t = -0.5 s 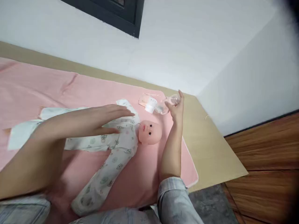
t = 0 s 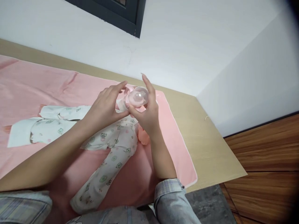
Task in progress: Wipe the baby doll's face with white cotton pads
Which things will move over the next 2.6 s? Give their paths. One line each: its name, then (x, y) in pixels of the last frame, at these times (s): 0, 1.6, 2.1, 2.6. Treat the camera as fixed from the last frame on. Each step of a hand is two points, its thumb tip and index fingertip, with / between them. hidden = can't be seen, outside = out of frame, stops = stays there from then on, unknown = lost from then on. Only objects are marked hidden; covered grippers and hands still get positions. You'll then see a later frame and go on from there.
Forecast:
baby bottle with pink collar and handles: (130, 100) (91, 92) (89, 94) (87, 97)
clear plastic bottle cap: (139, 96) (164, 113) stops
left hand: (133, 110)/(130, 84) (94, 97)/(91, 86) unknown
right hand: (130, 100)/(143, 75) (158, 112)/(168, 108) (161, 110)/(168, 109) (166, 109)/(168, 109)

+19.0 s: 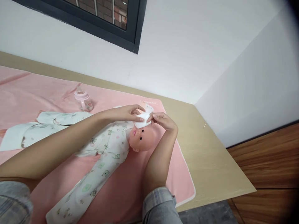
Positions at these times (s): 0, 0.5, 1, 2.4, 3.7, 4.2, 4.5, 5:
white cotton pad: (142, 120) (134, 124) (128, 129) (130, 127) (134, 130) (131, 127) (130, 132) (130, 132)
left hand: (145, 120)/(146, 112) (139, 129)/(144, 118) (130, 133)/(131, 134) (130, 128)/(133, 129) (132, 130)/(135, 132) (133, 129)/(135, 129) (131, 133)/(132, 135) (130, 134)/(132, 135)
right hand: (153, 116)/(148, 123) (154, 119)/(145, 119) (148, 117)/(143, 118) (144, 116)/(142, 118) stops

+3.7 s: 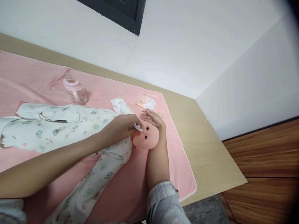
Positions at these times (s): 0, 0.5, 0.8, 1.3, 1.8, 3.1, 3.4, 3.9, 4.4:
white cotton pad: (138, 128) (134, 125) (134, 130) (134, 130) (133, 127) (137, 128) (138, 127) (126, 113) (128, 109)
left hand: (137, 128)/(139, 129) (138, 126)/(139, 126) (135, 131)/(136, 133) (133, 132)/(135, 133) (133, 128)/(135, 130) (137, 128)/(141, 130) (138, 127)/(140, 130) (131, 117)/(135, 111) (126, 113)/(133, 98)
right hand: (145, 111)/(144, 112) (146, 111)/(144, 112) (146, 111)/(144, 112) (146, 111)/(144, 112) (146, 111)/(144, 112) (146, 111)/(144, 112) (146, 111)/(144, 111) (145, 115)/(142, 116) (141, 119)/(130, 121)

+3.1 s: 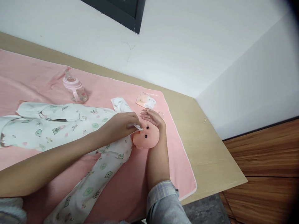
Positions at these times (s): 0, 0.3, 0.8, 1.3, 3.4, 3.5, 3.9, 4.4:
baby bottle with pink collar and handles: (75, 89) (75, 89) (75, 89) (75, 89) (74, 88) (73, 86) (102, 88) (110, 96)
clear plastic bottle cap: (161, 114) (161, 114) (161, 114) hidden (163, 115) (165, 114) (161, 89) (125, 88)
white cotton pad: (137, 127) (138, 126) (127, 112) (128, 109) (148, 110) (148, 110) (148, 110) hidden
left hand: (137, 127)/(141, 129) (138, 126)/(141, 129) (131, 116)/(135, 110) (126, 112)/(133, 97) (79, 89)/(73, 78) (80, 86)/(73, 75) (109, 95)/(106, 72) (120, 106)/(117, 78)
right hand: (146, 110)/(144, 111) (146, 110)/(144, 111) (145, 114)/(142, 115) (142, 118)/(130, 120) (161, 115)/(165, 110) (163, 113)/(167, 108) (159, 92)/(165, 81) (119, 93)/(128, 74)

